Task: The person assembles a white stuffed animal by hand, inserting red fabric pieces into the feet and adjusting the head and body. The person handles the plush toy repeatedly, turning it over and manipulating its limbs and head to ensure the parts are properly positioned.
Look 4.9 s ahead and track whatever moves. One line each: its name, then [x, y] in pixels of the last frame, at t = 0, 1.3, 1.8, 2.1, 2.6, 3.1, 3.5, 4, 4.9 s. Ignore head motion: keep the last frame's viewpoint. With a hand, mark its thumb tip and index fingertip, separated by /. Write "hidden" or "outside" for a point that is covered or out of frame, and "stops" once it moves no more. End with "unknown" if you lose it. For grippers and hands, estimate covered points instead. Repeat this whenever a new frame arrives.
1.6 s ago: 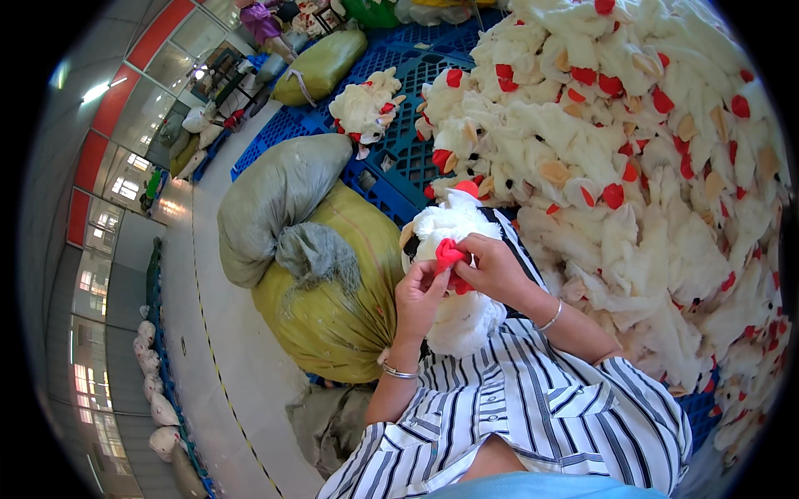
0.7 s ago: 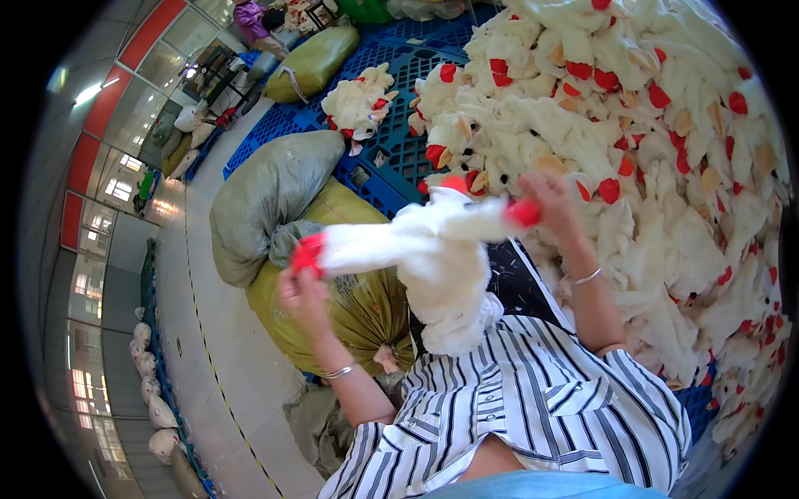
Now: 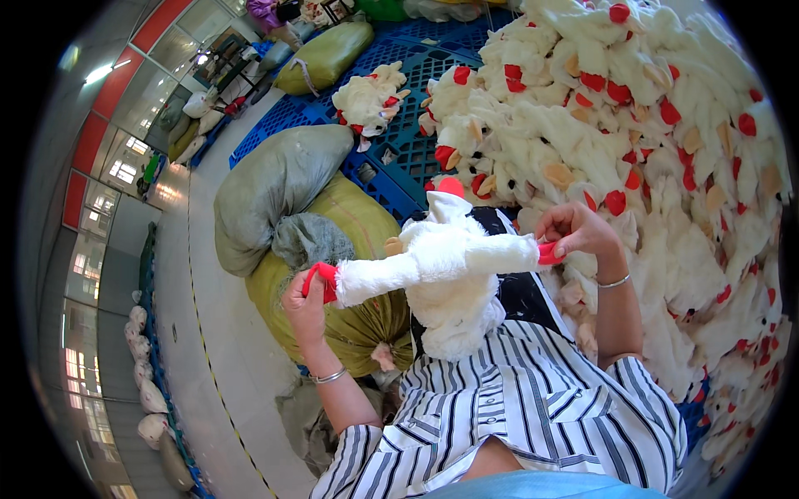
white plush toy with red feet: [447, 268] [442, 271] [445, 257] [446, 265] [452, 266] [453, 261] [452, 267] [451, 258] [462, 255]
left hand: [320, 275]/[323, 274] [261, 283]/[265, 269] [433, 298]/[434, 291] [431, 316]/[433, 303] [429, 310]/[429, 303] [429, 309]/[428, 299] [414, 316]/[413, 306] [399, 326]/[402, 315] [407, 323]/[416, 316]
right hand: [557, 258]/[543, 240] [551, 201]/[550, 218] [472, 281]/[476, 292] [483, 271]/[474, 266] [496, 255]/[490, 247] [497, 273]/[491, 263] [500, 289]/[520, 298] [526, 284]/[520, 277] [537, 244]/[529, 251]

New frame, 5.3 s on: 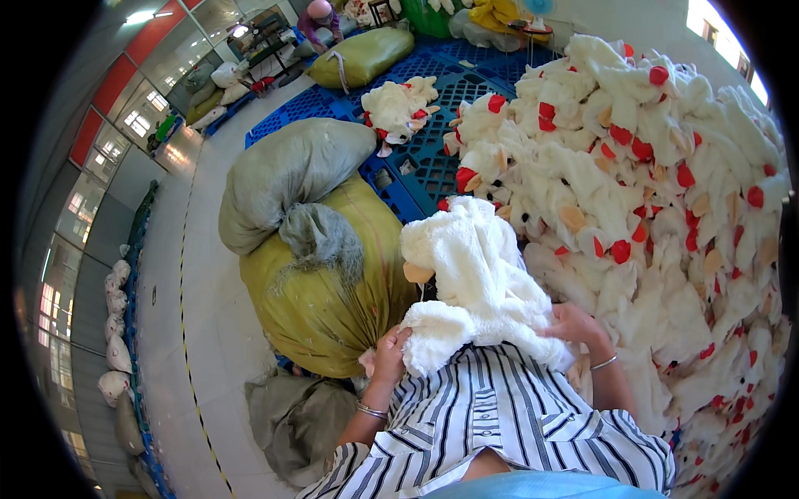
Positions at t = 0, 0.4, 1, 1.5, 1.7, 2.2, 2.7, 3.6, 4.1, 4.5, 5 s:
left hand: [409, 330]/[417, 328] [417, 337]/[423, 335] [421, 341]/[425, 337] [448, 333]/[449, 329] [446, 336]/[447, 330] [446, 336]/[449, 336] [452, 335]/[451, 337] [438, 364]/[431, 365] [427, 363]/[425, 352] [466, 333]/[464, 336] [438, 303]/[444, 305]
right hand: [538, 333]/[540, 323] [559, 321]/[555, 316] [575, 324]/[577, 322] [455, 367]/[462, 352] [464, 333]/[466, 332] [469, 337]/[470, 333] [472, 330]/[470, 339] [474, 298]/[472, 293] [521, 254]/[523, 253] [511, 274]/[506, 281] [510, 259]/[503, 266]

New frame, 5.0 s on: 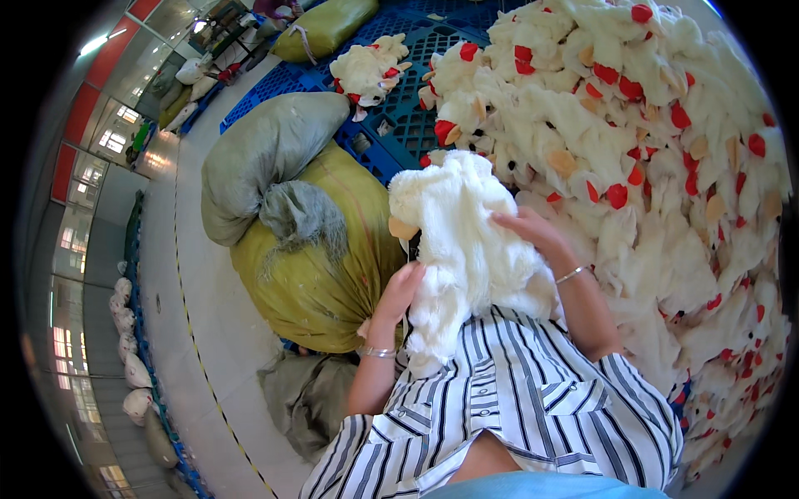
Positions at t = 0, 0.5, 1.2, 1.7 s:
white plush toy with red feet: [464, 249] [478, 271] hidden hidden
left hand: [424, 269]/[432, 269] [403, 241]/[412, 234] [390, 240]/[396, 242] [355, 284]/[361, 286]
right hand: [495, 214]/[490, 222] [443, 309]/[451, 307] [630, 141]/[616, 141] [440, 190]/[440, 197]

